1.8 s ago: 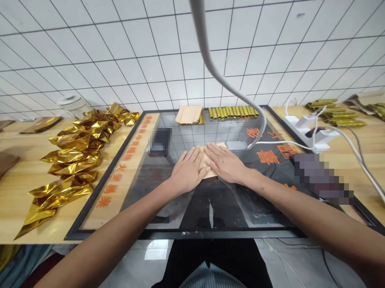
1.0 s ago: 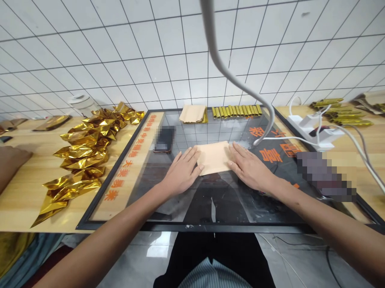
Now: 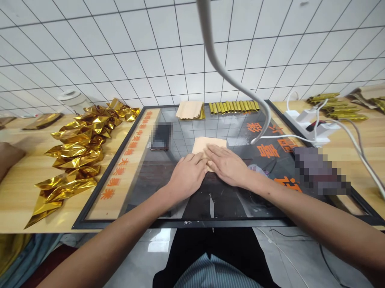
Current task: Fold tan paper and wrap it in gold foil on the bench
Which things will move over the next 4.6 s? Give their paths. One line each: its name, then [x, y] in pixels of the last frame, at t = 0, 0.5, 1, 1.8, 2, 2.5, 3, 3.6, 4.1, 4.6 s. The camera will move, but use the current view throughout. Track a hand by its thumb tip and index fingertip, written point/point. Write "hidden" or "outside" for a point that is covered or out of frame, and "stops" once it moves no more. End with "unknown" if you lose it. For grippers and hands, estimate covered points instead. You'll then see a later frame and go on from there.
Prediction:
tan paper sheet: [209, 154] [209, 155] [207, 162] [210, 163] [211, 160] [213, 156] [209, 157] [210, 156] stops
left hand: [205, 168]/[208, 165] [203, 147]/[206, 138] [202, 146]/[203, 143] [203, 147]/[196, 146] [200, 145]/[194, 147] [210, 158]/[210, 152] [212, 165]/[206, 147] [211, 154]/[209, 144] [210, 162]/[208, 149] [215, 166]/[212, 152]
right hand: [210, 161]/[204, 149] [218, 148]/[218, 136] [216, 146]/[218, 141] [208, 153]/[214, 151] [210, 146]/[216, 146] [209, 140]/[203, 134] [210, 151]/[208, 141] [215, 152]/[213, 140] [230, 159]/[225, 146] [235, 160]/[225, 156]

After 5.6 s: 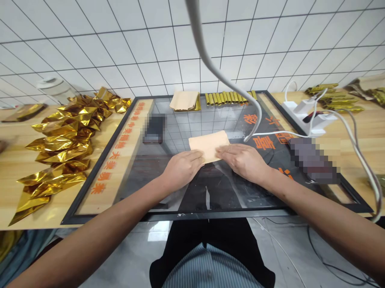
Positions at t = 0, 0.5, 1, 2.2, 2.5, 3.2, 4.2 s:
left hand: [204, 164]/[205, 162] [204, 166]/[209, 163] [205, 168]/[208, 163] [203, 162]/[205, 153] [204, 162]/[206, 153] [203, 161]/[205, 153] [199, 158]/[200, 148]
right hand: [223, 158]/[213, 157] [211, 178]/[206, 155] [227, 170]/[225, 153] [213, 145]/[211, 133] [218, 136]/[217, 125] [215, 136]/[216, 125] [214, 157]/[209, 143]

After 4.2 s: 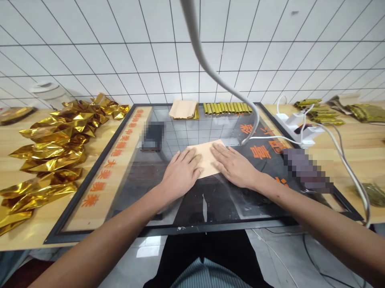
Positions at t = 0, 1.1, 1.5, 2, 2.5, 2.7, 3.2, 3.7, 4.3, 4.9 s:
left hand: [198, 167]/[200, 157] [218, 187]/[214, 172] [218, 187]/[214, 172] [221, 191]/[216, 177] [220, 191]/[217, 177] [220, 192]/[216, 177] [218, 191]/[217, 179] [219, 188]/[216, 174] [201, 171]/[205, 171] [187, 166]/[197, 165]
right hand: [213, 166]/[208, 152] [214, 146]/[208, 133] [200, 161]/[190, 151] [200, 154]/[189, 144] [193, 167]/[181, 158] [190, 154]/[181, 143] [205, 152]/[198, 137] [212, 136]/[212, 130] [209, 144]/[211, 142] [207, 145]/[203, 142]

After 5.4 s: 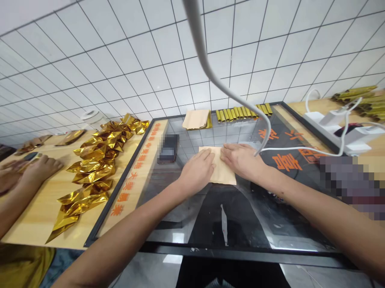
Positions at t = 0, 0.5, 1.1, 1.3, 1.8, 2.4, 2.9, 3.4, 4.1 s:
left hand: [213, 165]/[214, 157] [218, 166]/[208, 153] [209, 160]/[208, 153] [209, 160]/[207, 152] [236, 191]/[231, 183] [237, 193]/[232, 183] [237, 193]/[232, 183] [237, 195]/[232, 182] [246, 213]/[232, 182]
right hand: [224, 156]/[224, 156] [225, 156]/[222, 154] [226, 154]/[224, 153] [220, 160]/[217, 148] [221, 161]/[222, 143] [224, 147]/[228, 131] [225, 163]/[225, 136] [218, 155]/[217, 141] [216, 159]/[215, 145]

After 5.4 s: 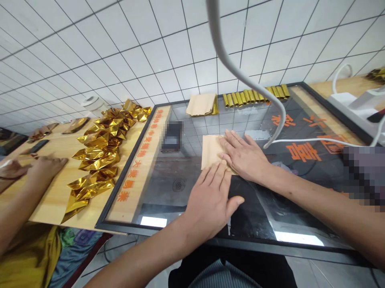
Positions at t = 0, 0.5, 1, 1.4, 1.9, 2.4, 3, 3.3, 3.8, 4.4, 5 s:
left hand: [241, 197]/[227, 171] [216, 188]/[212, 173] [209, 166]/[209, 167] [208, 167]/[209, 151] [210, 169]/[209, 139] [210, 167]/[208, 142] [225, 177]/[224, 154] [228, 177]/[226, 154] [231, 176]/[224, 153] [224, 155]/[223, 150] [221, 160]/[209, 142]
right hand: [223, 153]/[220, 139] [222, 153]/[219, 140] [222, 153]/[219, 140] [222, 153]/[219, 139] [212, 163]/[206, 146] [222, 152]/[220, 138] [227, 146]/[226, 133] [230, 140]/[230, 122] [216, 151]/[214, 137] [222, 147]/[220, 134] [227, 148]/[224, 135]

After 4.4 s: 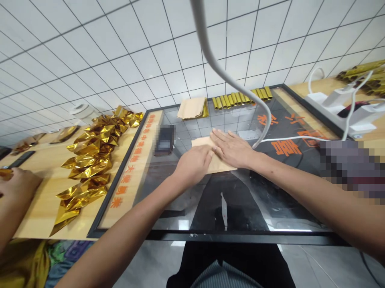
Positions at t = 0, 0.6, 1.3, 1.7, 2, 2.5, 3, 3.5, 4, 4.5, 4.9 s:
tan paper sheet: [213, 154] [214, 155] [213, 153] [210, 154] [212, 154] [204, 153] [212, 156] [212, 156] [213, 156] [212, 151] [214, 151]
left hand: [214, 154]/[214, 150] [212, 160]/[201, 143] [208, 159]/[199, 143] [206, 159]/[203, 144] [204, 166]/[209, 153] [209, 174]/[208, 160] [214, 168]/[217, 154] [218, 164]/[214, 153] [211, 160]/[213, 153] [211, 157]/[212, 149] [213, 158]/[212, 147]
right hand: [213, 148]/[211, 135] [218, 148]/[215, 136] [223, 146]/[220, 132] [217, 156]/[212, 143] [222, 153]/[217, 140] [231, 139]/[230, 126] [208, 170]/[204, 150] [217, 151]/[215, 135] [216, 155]/[214, 141] [212, 159]/[209, 143] [228, 144]/[226, 130]

